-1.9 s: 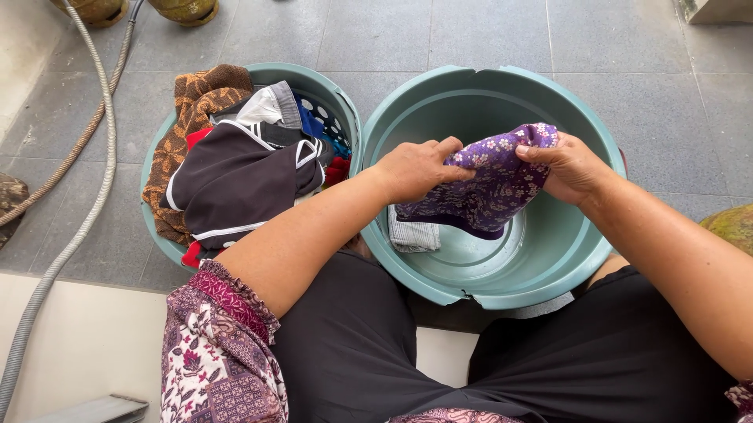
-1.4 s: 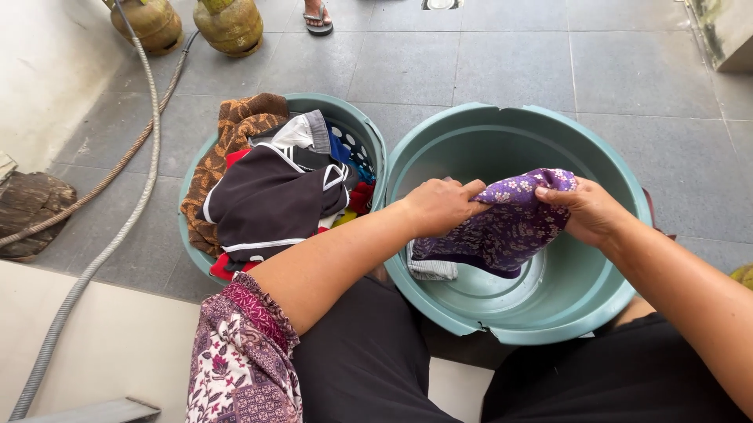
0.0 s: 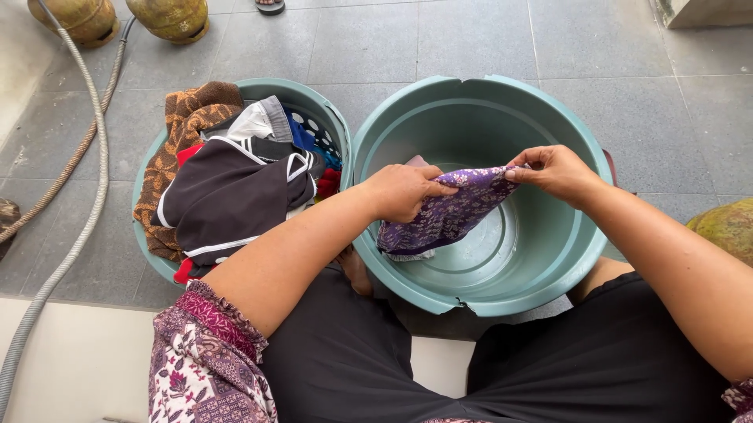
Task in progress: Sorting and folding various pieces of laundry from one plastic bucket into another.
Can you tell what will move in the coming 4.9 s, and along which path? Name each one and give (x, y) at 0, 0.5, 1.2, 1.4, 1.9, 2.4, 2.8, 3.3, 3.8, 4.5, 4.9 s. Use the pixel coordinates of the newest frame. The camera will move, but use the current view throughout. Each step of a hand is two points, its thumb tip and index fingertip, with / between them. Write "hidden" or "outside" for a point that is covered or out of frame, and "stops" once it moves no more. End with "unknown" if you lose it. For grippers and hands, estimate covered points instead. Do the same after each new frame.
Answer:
purple floral cloth: (447, 211) (470, 211) (480, 203) (487, 191) (465, 197) (453, 191) (453, 206) (456, 195) (452, 180) (460, 197) (457, 199)
left hand: (420, 193)/(451, 192) (423, 196)/(451, 206) (433, 206)/(462, 182) (437, 205)/(461, 171) (448, 188)/(451, 153) (445, 181)/(444, 145) (457, 192)/(450, 161) (450, 177)/(448, 153) (435, 177)/(458, 147) (459, 177)/(473, 154) (415, 189)/(415, 186)
right hand: (506, 177)/(507, 172) (522, 169)/(524, 172) (524, 156)/(526, 154) (526, 148)/(529, 147) (480, 177)/(484, 170) (462, 186)/(469, 168) (457, 191)/(463, 175) (468, 182)/(472, 167) (478, 182)/(486, 154) (450, 197)/(471, 142) (510, 172)/(515, 177)

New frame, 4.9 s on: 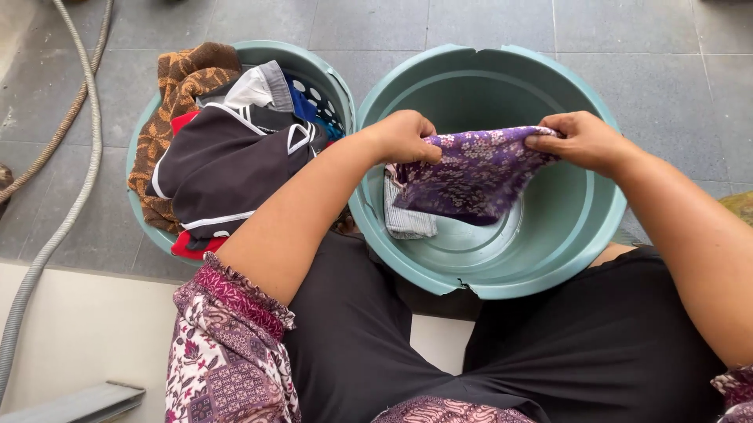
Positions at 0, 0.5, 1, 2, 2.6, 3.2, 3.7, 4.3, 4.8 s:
purple floral cloth: (473, 172) (474, 160) (498, 155) (480, 147) (484, 151) (487, 207) (483, 178) (487, 133) (494, 155)
left hand: (431, 159)/(430, 156) (355, 58)/(439, 87) (426, 133)/(406, 130) (426, 139)/(432, 105) (430, 158)/(431, 147) (459, 214)/(467, 205) (472, 175)/(479, 160) (485, 134)/(482, 103) (495, 135)/(475, 133)
right hand: (530, 144)/(533, 150) (552, 126)/(533, 116) (558, 139)/(554, 95) (543, 144)/(536, 108) (544, 136)/(550, 134) (516, 142)/(515, 136) (531, 116)/(542, 94) (537, 85)/(489, 104) (489, 131)/(501, 109)

